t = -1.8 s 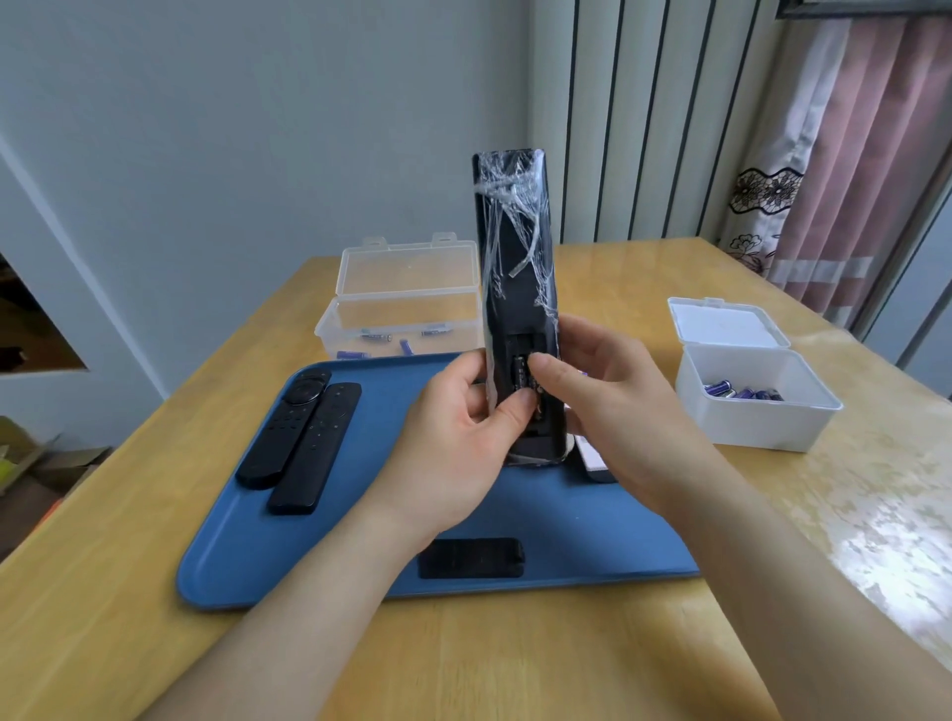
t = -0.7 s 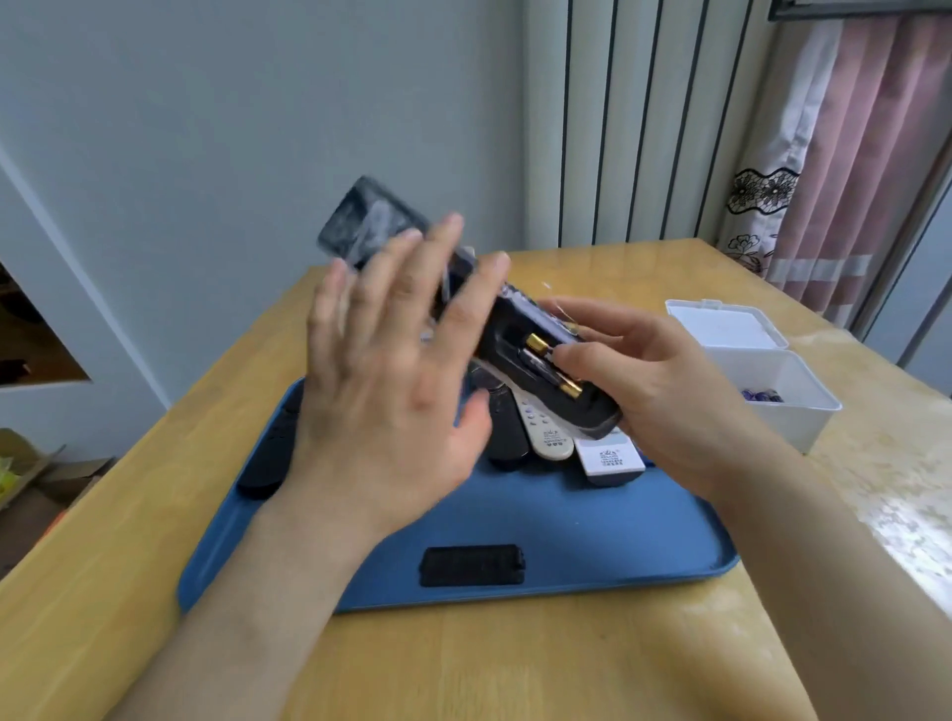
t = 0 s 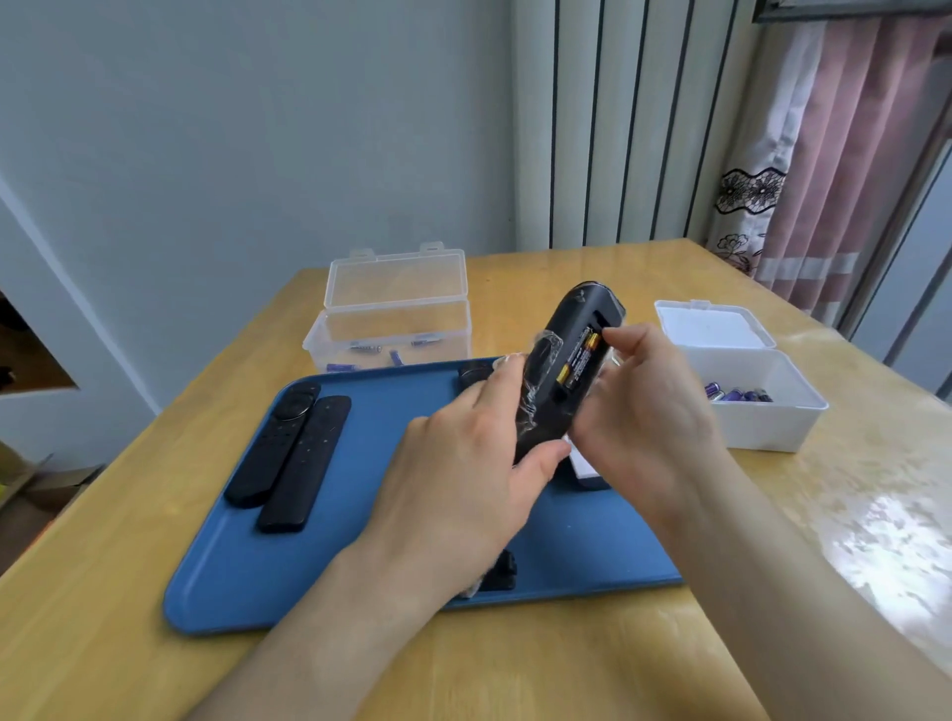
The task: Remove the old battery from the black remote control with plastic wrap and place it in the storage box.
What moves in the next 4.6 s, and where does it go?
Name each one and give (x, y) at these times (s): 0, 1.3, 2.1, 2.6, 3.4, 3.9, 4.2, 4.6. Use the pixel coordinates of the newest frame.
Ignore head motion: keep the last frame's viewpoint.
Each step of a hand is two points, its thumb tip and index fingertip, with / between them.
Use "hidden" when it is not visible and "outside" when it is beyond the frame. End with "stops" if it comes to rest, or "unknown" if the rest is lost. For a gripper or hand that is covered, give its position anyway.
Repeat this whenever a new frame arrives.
black remote control with plastic wrap: (533, 409) (536, 410) (534, 401) (516, 392) (509, 425) (490, 336) (476, 318) (525, 297)
black and gold battery: (574, 360) (576, 367) (556, 365) (512, 365) (443, 364) hidden hidden hidden
black and gold battery: (585, 360) hidden hidden hidden (553, 365) (556, 335) (496, 367) (520, 391)
left hand: (579, 428)/(546, 335) (576, 438)/(537, 338) (558, 417)/(544, 298) (540, 387)/(524, 361) (467, 338)/(457, 299) (508, 354)/(513, 407) (468, 318)/(486, 362) (505, 342)/(522, 352)
right hand: (583, 335)/(552, 334) (580, 334)/(578, 326) (554, 352)/(531, 351) (529, 376)/(495, 349) (557, 335)/(561, 312) (562, 337)/(570, 324) (479, 388)/(468, 357) (519, 369)/(489, 371)

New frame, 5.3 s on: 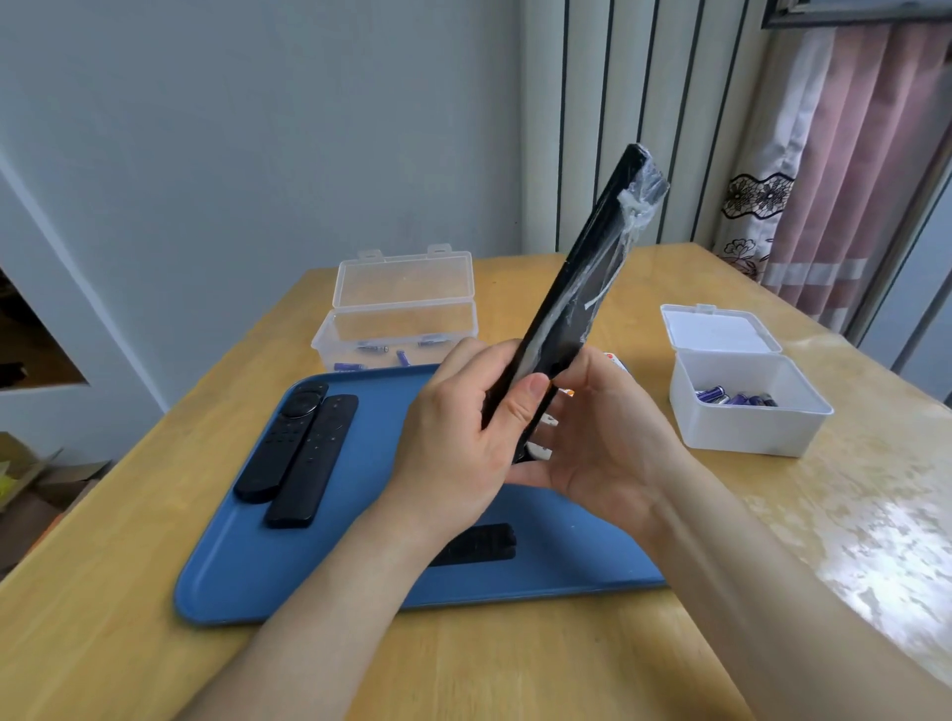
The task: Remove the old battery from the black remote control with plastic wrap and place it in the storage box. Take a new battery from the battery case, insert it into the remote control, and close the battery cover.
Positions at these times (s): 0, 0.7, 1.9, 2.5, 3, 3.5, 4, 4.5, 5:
black remote control with plastic wrap: (571, 302) (572, 307) (626, 326) (594, 303) (587, 375) (567, 339) (553, 337) (545, 343) (553, 339)
black and gold battery: (562, 392) (551, 409) (552, 397) (756, 342) (752, 401) stops
purple battery: hidden hidden hidden hidden hidden hidden (428, 338) (414, 312) (440, 333)
left hand: (534, 366)/(544, 357) (535, 364)/(541, 369) (567, 391)/(543, 420) (771, 327)/(735, 344) (671, 259)/(701, 264) (426, 322)/(420, 366) (430, 336)/(419, 364) (414, 322)/(419, 317) (409, 327)/(411, 339)
right hand: (534, 377)/(509, 368) (550, 424)/(521, 388) (549, 357)/(523, 355) (571, 388)/(582, 394) (585, 362)/(580, 369) (572, 374)/(550, 354) (562, 370)/(534, 343) stops

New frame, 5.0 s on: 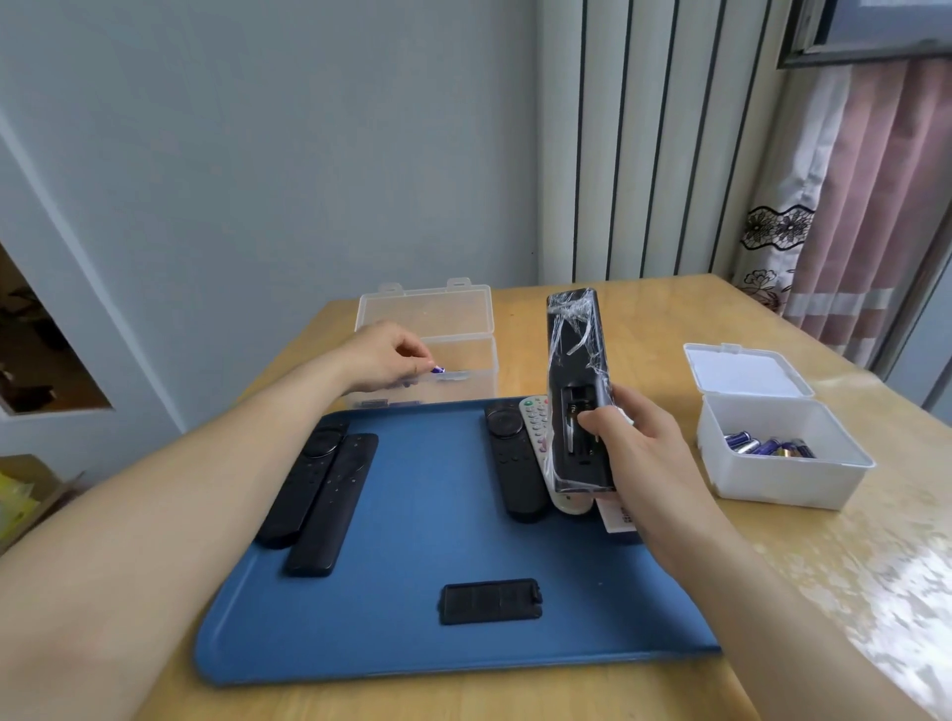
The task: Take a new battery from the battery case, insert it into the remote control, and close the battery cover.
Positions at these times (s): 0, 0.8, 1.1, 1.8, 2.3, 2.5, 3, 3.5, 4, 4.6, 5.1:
black remote control with plastic wrap: (579, 387) (575, 371) (576, 379) (574, 393) (551, 377) (525, 391) (557, 384) (574, 379) (554, 383) (525, 391) (545, 398)
purple battery: (462, 374) (533, 437) (533, 438) (550, 436) (512, 417) (517, 417) (535, 449) (553, 458) (540, 438) (520, 459) (546, 443)
purple battery: (434, 370) (527, 477) (481, 486) (453, 493) (435, 498) (436, 502) hidden hidden hidden hidden (443, 483)
left hand: (429, 364)/(431, 377) (527, 406)/(535, 397) (494, 397)/(515, 407) (557, 464)/(571, 419) (542, 456)/(519, 393) (544, 448)/(519, 390) (543, 449)/(536, 439) (569, 479)/(567, 449) (544, 461)/(515, 425) (525, 431)/(489, 427) (492, 445)/(500, 401)
right hand: (583, 417)/(557, 394) (517, 458)/(539, 371) (529, 448)/(530, 384) (549, 444)/(552, 397) (572, 377)/(515, 386) (544, 391)/(502, 386) (563, 397)/(521, 381) (583, 389)/(540, 381) (566, 395)/(538, 370) (542, 406)/(511, 378) (562, 397)/(521, 402)

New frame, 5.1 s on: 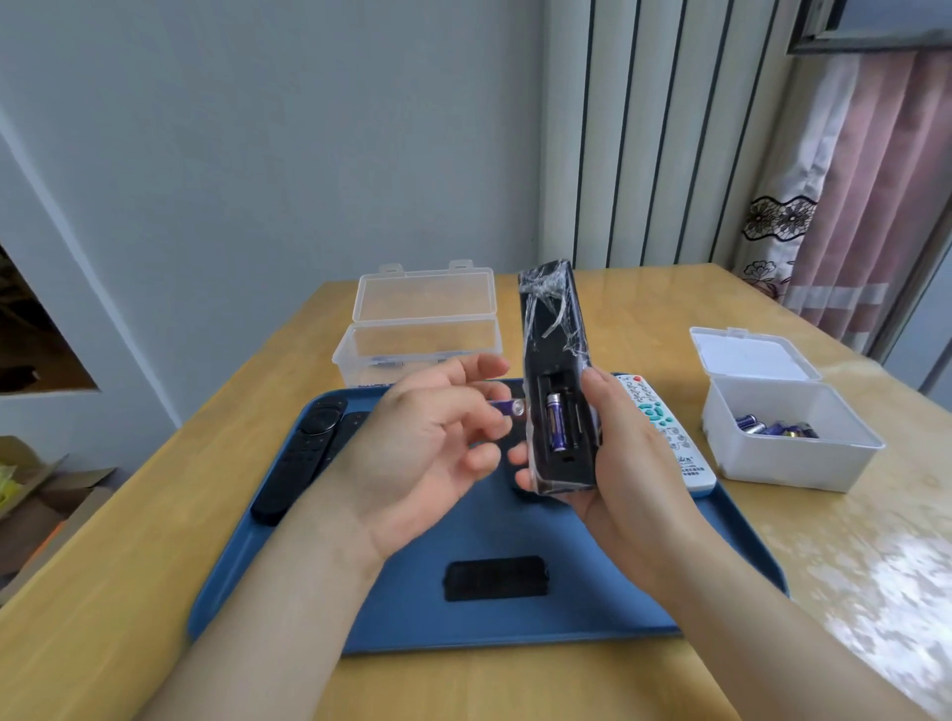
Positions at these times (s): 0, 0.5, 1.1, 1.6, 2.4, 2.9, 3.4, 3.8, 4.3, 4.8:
black remote control with plastic wrap: (556, 375) (569, 358) (560, 354) (547, 357) (578, 351) (592, 352) (578, 371) (548, 378) stops
long black battery cover: (495, 578) (495, 578) (495, 578) (495, 578) (495, 578) (495, 578) (510, 480) (491, 406) (532, 395) (551, 415)
purple battery: (556, 421) (567, 412) (553, 419) (544, 413) (573, 404) (590, 398) (578, 415) (557, 415) (563, 417) hidden
purple battery: (504, 407) (524, 407) (529, 389) (558, 415) (586, 394) (602, 394) (592, 413) (574, 412) (574, 408) hidden
left hand: (503, 419)/(512, 375) (519, 417)/(560, 375) (536, 385)/(540, 356) (570, 407)/(568, 367) (583, 424)/(587, 379) (542, 540)/(546, 510) (554, 446)/(557, 423) (485, 369)/(474, 357) (506, 376)/(520, 372) (527, 391)/(534, 351)
right hand: (575, 373)/(530, 379) (593, 358)/(547, 361) (606, 344)/(529, 359) (604, 350)/(526, 356) (625, 339)/(540, 352) (589, 393)/(564, 354) (574, 398)/(551, 367) (519, 433)/(518, 381) (533, 397)/(511, 384) (590, 349)/(523, 377)

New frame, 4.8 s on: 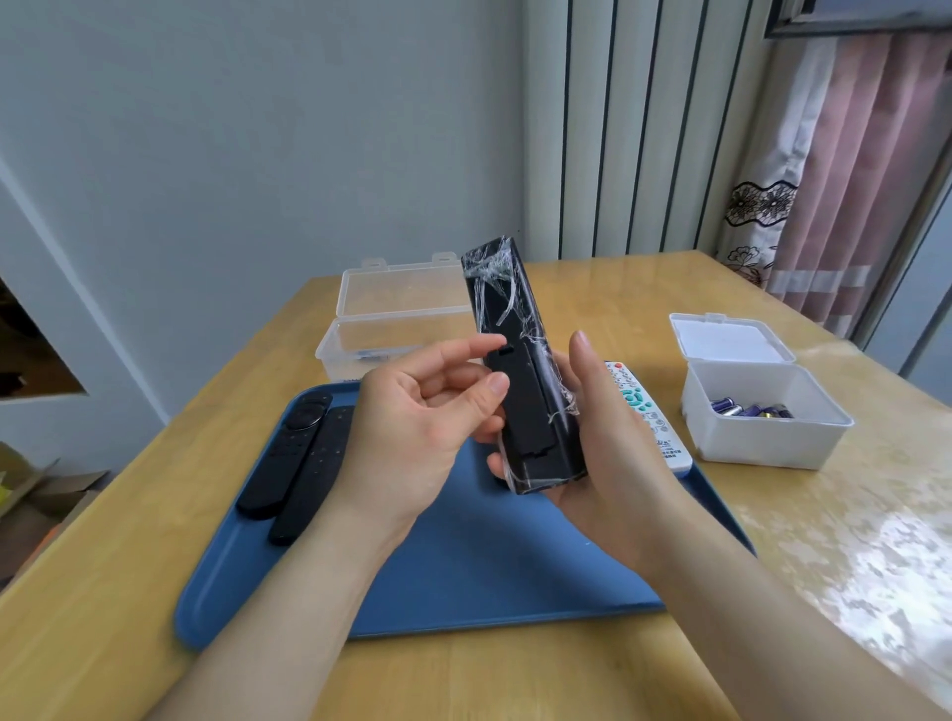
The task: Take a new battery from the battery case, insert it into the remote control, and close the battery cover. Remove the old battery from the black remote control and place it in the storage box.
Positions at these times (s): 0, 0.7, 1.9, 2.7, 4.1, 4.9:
black remote control with plastic wrap: (522, 364) (528, 349) (530, 352) (464, 355) (455, 462) (439, 458)
slim black remote control: (314, 473) (314, 473) (314, 473) (314, 473) (314, 473) (307, 520)
left hand: (501, 378)/(507, 339) (507, 381)/(509, 343) (538, 396)/(527, 347) (501, 361)/(499, 377) (436, 418)/(436, 386) (334, 453)/(339, 411)
right hand: (562, 335)/(495, 364) (569, 329)/(500, 349) (563, 334)/(504, 352) (454, 457)/(446, 391) (459, 474)/(486, 455) (416, 524)/(437, 446)

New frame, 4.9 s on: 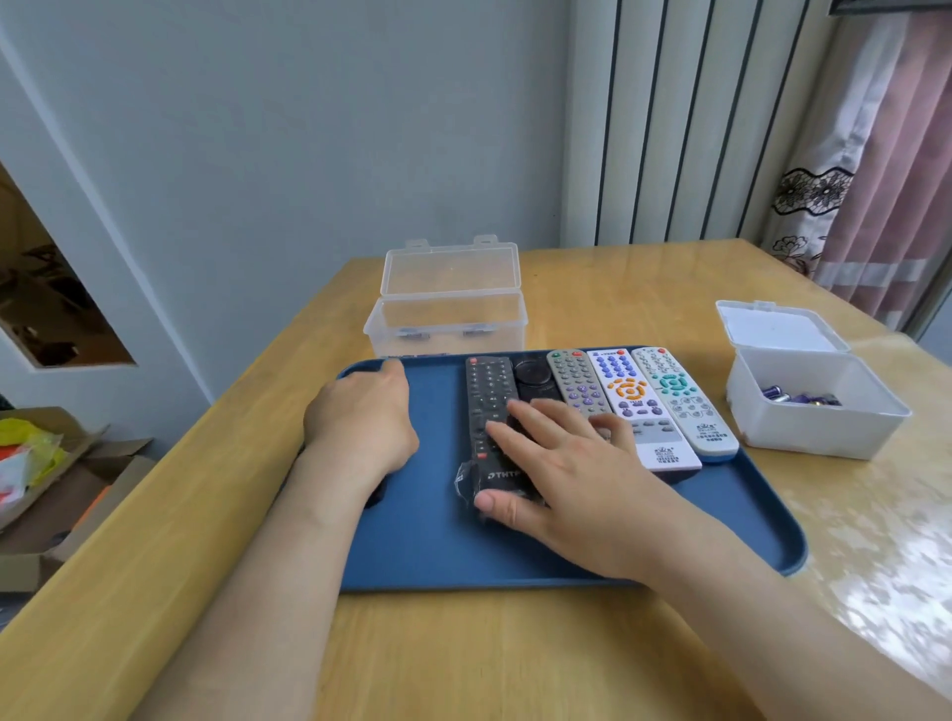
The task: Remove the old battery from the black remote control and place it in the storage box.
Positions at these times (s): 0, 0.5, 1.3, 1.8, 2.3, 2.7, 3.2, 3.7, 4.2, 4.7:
black remote control with plastic wrap: (497, 431) (506, 469) stops
slim black remote control: (372, 483) (526, 366) (583, 358) (597, 355) (566, 372) (559, 361) (530, 344) (521, 362) (559, 342) (556, 339)
short black battery cover: hidden (541, 424) (588, 417) (604, 404) (418, 466) (422, 541) stops
left hand: (384, 428)/(388, 388) (511, 360)/(494, 310) (588, 385)/(570, 325) (607, 399)/(589, 362) (445, 426)/(435, 459) (442, 451)/(458, 459) (555, 406)/(569, 353) (545, 440)/(560, 365) (538, 397)/(548, 348) (551, 408)/(539, 372)
right hand: (472, 493)/(484, 424) (531, 381)/(500, 362) (567, 367)/(541, 355) (616, 329)/(560, 361) (561, 389)/(539, 377) (564, 395)/(529, 359) (572, 311)/(497, 340) (547, 331)/(495, 362) (554, 369)/(520, 343) (565, 366)/(527, 346)

